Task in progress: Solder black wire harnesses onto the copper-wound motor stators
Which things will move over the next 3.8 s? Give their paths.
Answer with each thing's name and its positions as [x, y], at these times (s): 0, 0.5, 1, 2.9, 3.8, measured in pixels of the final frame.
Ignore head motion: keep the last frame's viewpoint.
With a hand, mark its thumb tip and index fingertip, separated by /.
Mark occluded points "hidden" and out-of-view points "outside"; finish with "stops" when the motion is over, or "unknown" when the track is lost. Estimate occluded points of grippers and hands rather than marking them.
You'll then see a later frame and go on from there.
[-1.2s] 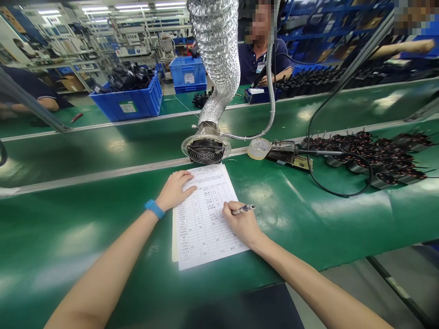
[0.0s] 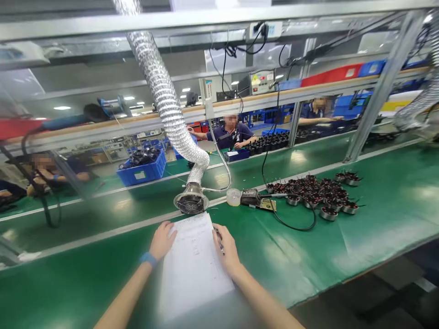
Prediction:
stack of paper forms: [192, 265] [150, 268] [151, 246] [149, 270] [149, 270]
pen: [219, 241] [207, 246] hidden hidden hidden
left hand: [175, 230]/[174, 225] [135, 247]/[136, 243] [206, 258]/[205, 258] [143, 119]/[140, 121] outside
right hand: [216, 232]/[211, 227] [212, 244]/[201, 230] [195, 258]/[185, 250] [202, 249]/[198, 253] [207, 248]/[201, 252]

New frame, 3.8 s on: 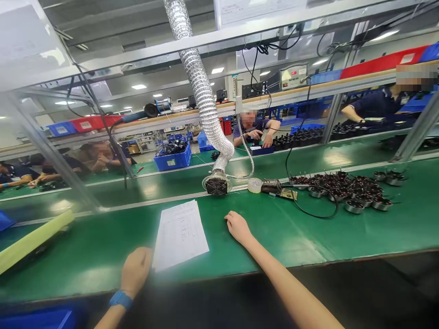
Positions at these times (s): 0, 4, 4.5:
left hand: [149, 252]/[150, 254] outside outside
right hand: [230, 219]/[225, 221] [183, 161]/[183, 161] [112, 53]/[119, 63]

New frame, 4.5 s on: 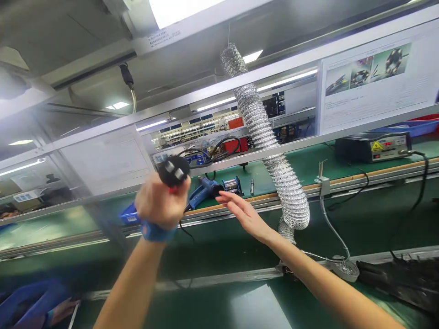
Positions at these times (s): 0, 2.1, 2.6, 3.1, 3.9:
blue heat gun with black cord: [204, 190] [191, 249] [182, 240] stops
left hand: [185, 178]/[178, 174] [196, 264]/[192, 263] unknown

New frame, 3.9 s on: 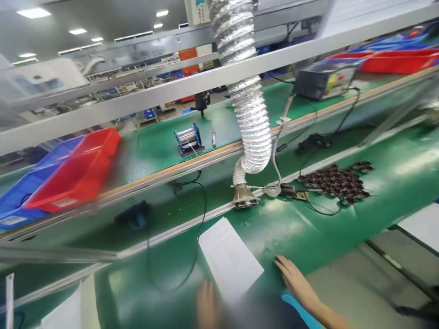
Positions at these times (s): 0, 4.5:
left hand: [216, 306]/[212, 287] [262, 248]/[261, 244]
right hand: [286, 277]/[274, 269] [326, 239]/[319, 237]

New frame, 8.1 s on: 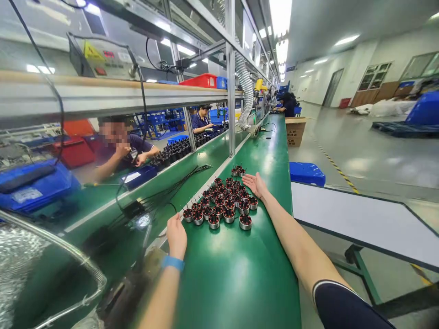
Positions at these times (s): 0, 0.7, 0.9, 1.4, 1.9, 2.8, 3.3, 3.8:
large pile of copper-wound stators: [221, 201] [221, 200] [220, 201] [219, 207] [220, 224] [213, 249] stops
left hand: [178, 219]/[182, 213] [183, 212]/[176, 206] [182, 212]/[176, 206] [180, 211]/[177, 206] [178, 211]/[180, 207] [162, 262]/[161, 242] [160, 257]/[163, 242] [161, 264]/[160, 247]
right hand: [259, 170]/[246, 172] [230, 163]/[219, 173] [227, 165]/[217, 174] [225, 170]/[215, 179] [226, 181]/[218, 195] [243, 187]/[239, 188] [252, 160]/[250, 161] [241, 157]/[234, 162]

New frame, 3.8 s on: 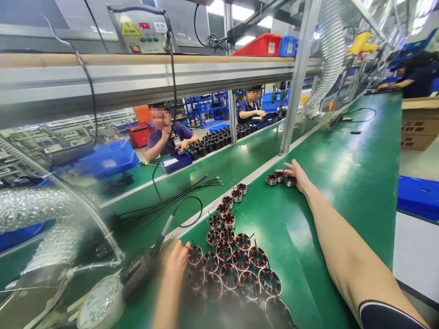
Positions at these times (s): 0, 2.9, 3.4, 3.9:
left hand: [170, 262]/[176, 239] outside unknown

